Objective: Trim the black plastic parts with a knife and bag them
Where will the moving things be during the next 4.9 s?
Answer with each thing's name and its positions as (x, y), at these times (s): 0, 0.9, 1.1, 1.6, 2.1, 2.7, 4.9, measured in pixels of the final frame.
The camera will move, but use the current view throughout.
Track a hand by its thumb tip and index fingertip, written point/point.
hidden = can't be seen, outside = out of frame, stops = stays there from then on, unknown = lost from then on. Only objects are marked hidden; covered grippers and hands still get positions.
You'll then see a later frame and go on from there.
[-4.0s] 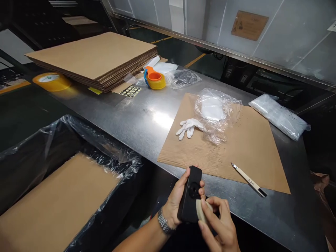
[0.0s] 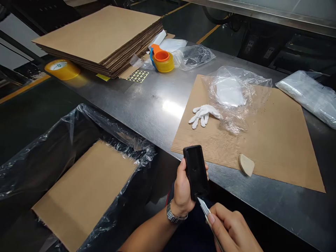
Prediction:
black plastic part: (196, 172) (192, 171) (192, 171) (191, 171) (191, 171) (190, 172) (187, 171)
cream-handled utility knife: (211, 222) (209, 220) (209, 220) (209, 221) (214, 219) (211, 221) (216, 212)
left hand: (184, 157)/(206, 163) (180, 159)/(198, 159) (180, 159)/(198, 160) (179, 160)/(197, 160) (177, 161)/(197, 160) (177, 162)/(189, 149) (173, 162)/(192, 161)
right hand: (204, 216)/(212, 238) (202, 214)/(210, 233) (202, 214)/(209, 233) (199, 214)/(208, 233) (205, 211)/(211, 232) (201, 216)/(211, 235) (221, 212)/(213, 198)

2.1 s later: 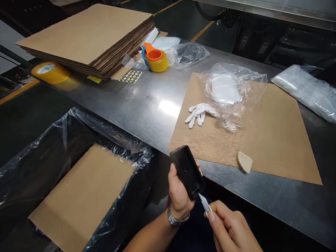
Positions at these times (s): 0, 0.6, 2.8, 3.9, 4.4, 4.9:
black plastic part: (187, 172) (187, 173) (184, 171) (190, 174) (192, 175) (194, 175)
cream-handled utility knife: (212, 219) (209, 222) (215, 212) (225, 212) (227, 212) (230, 210)
left hand: (174, 162)/(194, 160) (173, 163)/(186, 149) (169, 163)/(189, 161) (179, 160)/(196, 162) (182, 161)/(200, 165) (187, 159)/(204, 168)
right hand: (204, 211)/(210, 232) (200, 216)/(211, 235) (219, 212)/(211, 198) (224, 215)/(218, 196) (228, 215)/(220, 198) (231, 213)/(224, 201)

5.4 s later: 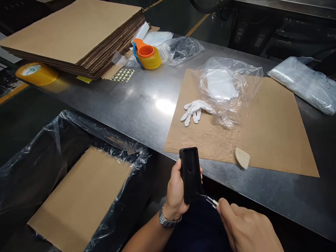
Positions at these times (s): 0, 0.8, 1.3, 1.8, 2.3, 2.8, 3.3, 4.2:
black plastic part: (191, 174) (189, 171) (195, 174) (205, 180) (209, 188) (209, 189) (209, 187) (211, 197)
cream-handled utility knife: (223, 209) (224, 222) (266, 156) (272, 160) stops
left hand: (182, 159)/(200, 168) (179, 156)/(196, 163) (190, 158)/(204, 167) (198, 161)/(216, 174) (206, 167)/(221, 183) (207, 168)/(220, 185) (208, 168)/(216, 185) (214, 173)/(223, 182)
right hand: (223, 210)/(225, 211) (216, 206)/(212, 228) (264, 157)/(265, 154) (211, 204)/(218, 207) (225, 183)/(224, 186) (217, 217)/(216, 215) (221, 197)/(214, 202) (203, 209)/(205, 203)

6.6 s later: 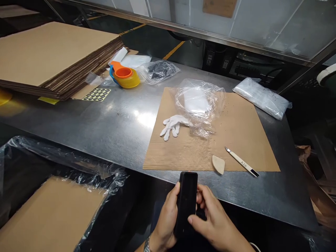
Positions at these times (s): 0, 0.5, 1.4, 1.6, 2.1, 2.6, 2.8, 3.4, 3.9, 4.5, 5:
black plastic part: (186, 204) (189, 196) (196, 176) (198, 161) (199, 153) (198, 153) (198, 153) (198, 153) (198, 153) (200, 155) (192, 171)
small clear plastic film: hidden hidden hidden hidden (198, 101) (200, 107) (197, 109) (197, 125) (190, 135) (176, 143) (180, 148)
left hand: (183, 182)/(195, 195) (185, 173)/(201, 188) (192, 159)/(198, 162) (194, 149)/(197, 145) (192, 148)/(190, 138) (183, 122)/(184, 114) (197, 111)/(193, 91) (192, 126)/(192, 124) (185, 137)/(186, 136) (173, 149)/(179, 148) (178, 155)/(183, 157)
right hand: (193, 216)/(192, 191) (222, 163)/(219, 162) (215, 166)/(216, 157) (219, 163)/(222, 153) (204, 112)/(205, 111) (203, 108)/(203, 110) (208, 110)/(206, 120) (205, 133)/(208, 141) (196, 137)/(201, 143) (206, 158)/(205, 162) (199, 169)/(200, 179)

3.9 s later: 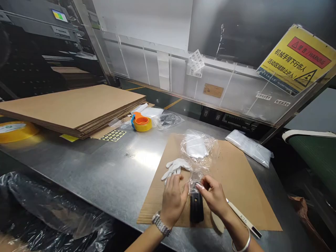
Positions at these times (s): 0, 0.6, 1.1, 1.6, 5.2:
black plastic part: (196, 203) (198, 205) (189, 227) (195, 219) (212, 213)
small clear plastic film: (192, 182) (177, 189) (181, 195) (192, 205) hidden
left hand: (187, 183)/(188, 183) (174, 196)/(178, 195) (178, 204)/(182, 207) (191, 226)/(196, 223) (200, 200)/(218, 192)
right hand: (197, 184)/(202, 190) (205, 209)/(203, 214) (197, 223)/(198, 238) (204, 222)/(200, 215) (219, 234)/(222, 204)

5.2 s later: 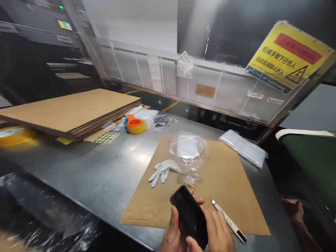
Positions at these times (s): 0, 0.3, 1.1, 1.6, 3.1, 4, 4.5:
black plastic part: (190, 216) (167, 239) outside outside outside outside outside
beige wedge-shaped polishing pad: (201, 218) (201, 218) (199, 214) outside outside (177, 242) outside
left hand: (173, 204)/(195, 195) (154, 215)/(179, 211) (158, 241)/(174, 250) outside (159, 241)/(175, 229) (159, 238)/(178, 231) (162, 229)/(178, 224)
right hand: (190, 238)/(197, 207) (185, 235)/(183, 230) (195, 216)/(197, 206) outside outside/(164, 246) outside/(164, 241) outside

